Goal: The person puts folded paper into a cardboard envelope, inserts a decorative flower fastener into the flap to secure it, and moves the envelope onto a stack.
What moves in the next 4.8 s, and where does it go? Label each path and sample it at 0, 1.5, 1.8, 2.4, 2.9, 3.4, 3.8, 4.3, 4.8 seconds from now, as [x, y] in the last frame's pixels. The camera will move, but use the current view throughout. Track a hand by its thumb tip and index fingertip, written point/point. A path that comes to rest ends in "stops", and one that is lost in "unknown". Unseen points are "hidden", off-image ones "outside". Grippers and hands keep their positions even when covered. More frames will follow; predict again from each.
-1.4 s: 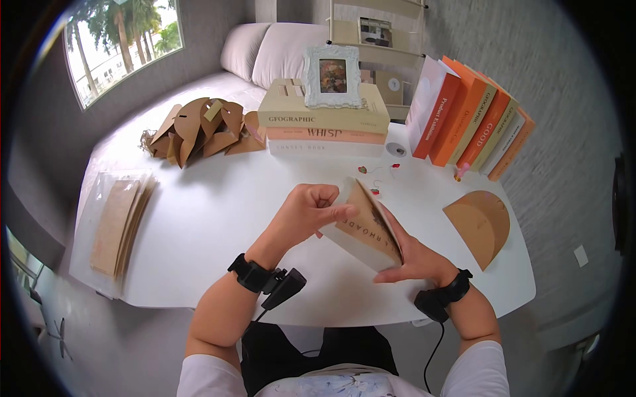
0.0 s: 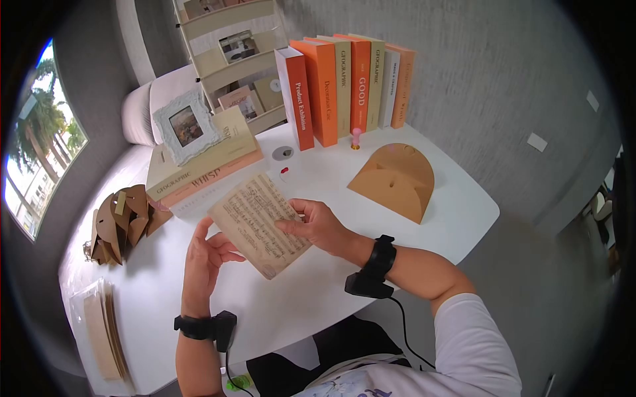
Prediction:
folded sheet-music paper: [260, 225] [244, 262] [254, 260] [247, 267] [252, 257] [262, 270] [265, 264] [262, 259] [260, 261]
brown cardboard envelope: [396, 182] [277, 290] [268, 300] [267, 303] [275, 295] [277, 291] [280, 284] stops
left hand: [196, 229]/[225, 215] [208, 258]/[210, 250] [229, 262]/[231, 254] [225, 265]/[228, 257] [230, 267]/[228, 262] [239, 280]/[240, 272] [245, 272]/[247, 254] [243, 259]/[249, 254] [239, 258]/[243, 244]
right hand: [278, 226]/[269, 216] [332, 281]/[327, 279] [313, 284]/[309, 283] [315, 290]/[299, 281] [321, 285]/[306, 277] [331, 277]/[302, 265] [332, 275]/[312, 248] [327, 277]/[306, 237] [333, 288]/[305, 237]

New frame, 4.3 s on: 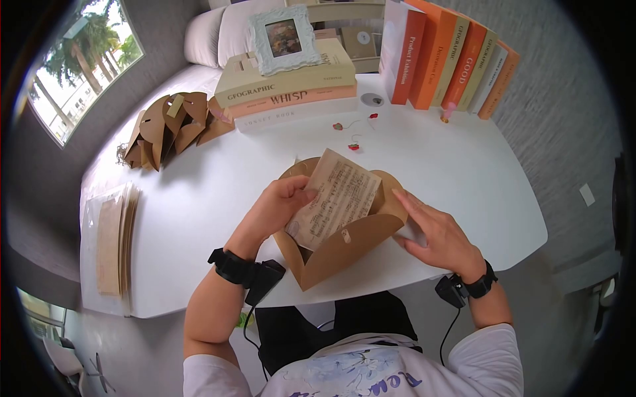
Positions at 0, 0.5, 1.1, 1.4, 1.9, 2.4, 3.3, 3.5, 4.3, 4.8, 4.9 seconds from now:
folded sheet-music paper: [333, 199] [336, 200] [331, 213] [325, 244] [325, 244] [325, 244] [325, 244] [325, 244] [325, 244] hidden hidden
brown cardboard envelope: [343, 230] [340, 231] [335, 222] [324, 219] [325, 245] [328, 257] [331, 250] [331, 254] [313, 265] [321, 263] [324, 268]
left hand: [317, 192]/[322, 189] [318, 190]/[325, 176] [314, 202]/[317, 185] [281, 177]/[278, 150] [304, 233]/[314, 212] [312, 278]/[321, 244] [309, 288]/[320, 261] [311, 289]/[321, 266] [328, 321]/[323, 303] [301, 271]/[300, 262] [304, 275]/[301, 264]
right hand: [401, 238]/[399, 189] [404, 252]/[398, 188] [398, 253]/[389, 195] [391, 261]/[376, 217] [362, 245]/[373, 237] [351, 256]/[379, 252] [351, 143]/[363, 140] [361, 144]/[364, 141] [333, 312]/[330, 305] [366, 249]/[364, 244] [362, 251]/[361, 247]

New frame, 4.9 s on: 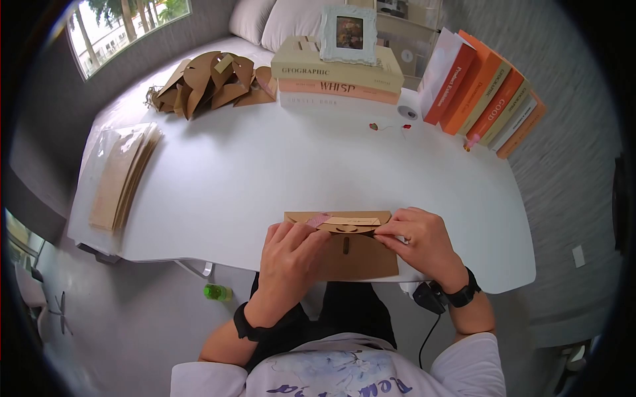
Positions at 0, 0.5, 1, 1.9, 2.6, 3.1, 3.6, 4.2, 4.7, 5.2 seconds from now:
brown cardboard envelope: [344, 245] [337, 247] [333, 251] stops
left hand: [323, 248]/[324, 235] [331, 247]/[329, 232] [329, 252]/[333, 237] [337, 250]/[341, 235] [329, 247]/[333, 232] [316, 231]/[315, 215] [319, 232]/[320, 216] [318, 225]/[322, 217] [325, 225]/[322, 213] [329, 224]/[327, 213]
right hand: [381, 237]/[381, 234] [364, 234]/[364, 228] [355, 239]/[357, 235] [352, 243]/[356, 237] [358, 240]/[359, 236] [356, 236]/[358, 234] [353, 235]/[355, 233] [357, 235]/[354, 229] [346, 226]/[349, 222] [342, 228]/[345, 222]

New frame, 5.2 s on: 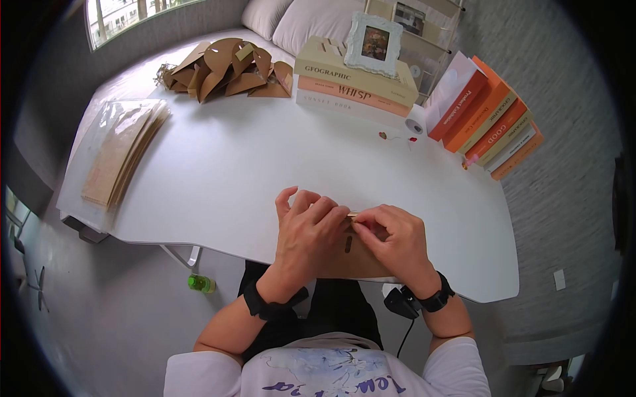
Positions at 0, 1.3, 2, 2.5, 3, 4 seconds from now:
left hand: [343, 222]/[344, 210] [339, 228]/[348, 217] [338, 228]/[341, 225] [336, 230]/[336, 228] stops

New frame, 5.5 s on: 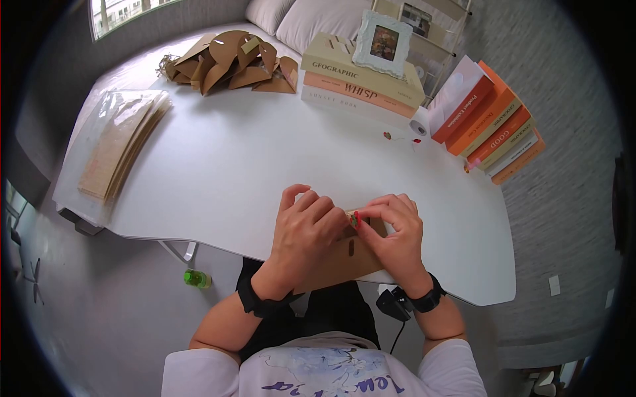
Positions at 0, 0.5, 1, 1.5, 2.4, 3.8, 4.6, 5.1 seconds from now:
red rose flower fastener: [355, 218] [349, 212] [358, 216] [346, 203] [348, 199] [349, 214] [345, 207] [341, 210]
left hand: [341, 221]/[337, 224] [337, 218]/[337, 212] [344, 216]/[343, 211] [341, 209]/[337, 206] [341, 205]/[336, 203] [332, 216]/[336, 212] [339, 216]/[329, 212] [333, 219]/[329, 214]
right hand: [354, 221]/[359, 217] [349, 222]/[353, 215] [349, 222]/[354, 211] [345, 220]/[349, 210] [349, 221]/[349, 215] [350, 222]/[346, 219] stops

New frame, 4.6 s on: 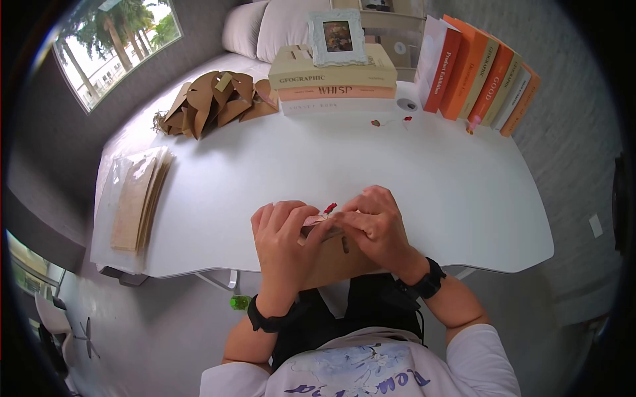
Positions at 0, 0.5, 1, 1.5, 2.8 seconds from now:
brown cardboard envelope: [335, 254] [335, 253] [333, 251] [336, 242] [210, 102]
red rose flower fastener: [329, 208] [329, 212] [333, 238] [341, 243] [187, 122]
left hand: [326, 218]/[315, 218] [324, 222]/[317, 219] [321, 232]/[325, 230] [322, 253]/[315, 217] [170, 157]/[174, 131]
right hand: [341, 224]/[336, 218] [339, 225]/[334, 219] [337, 228]/[334, 223] [352, 244]/[338, 225] [389, 184]/[376, 161]

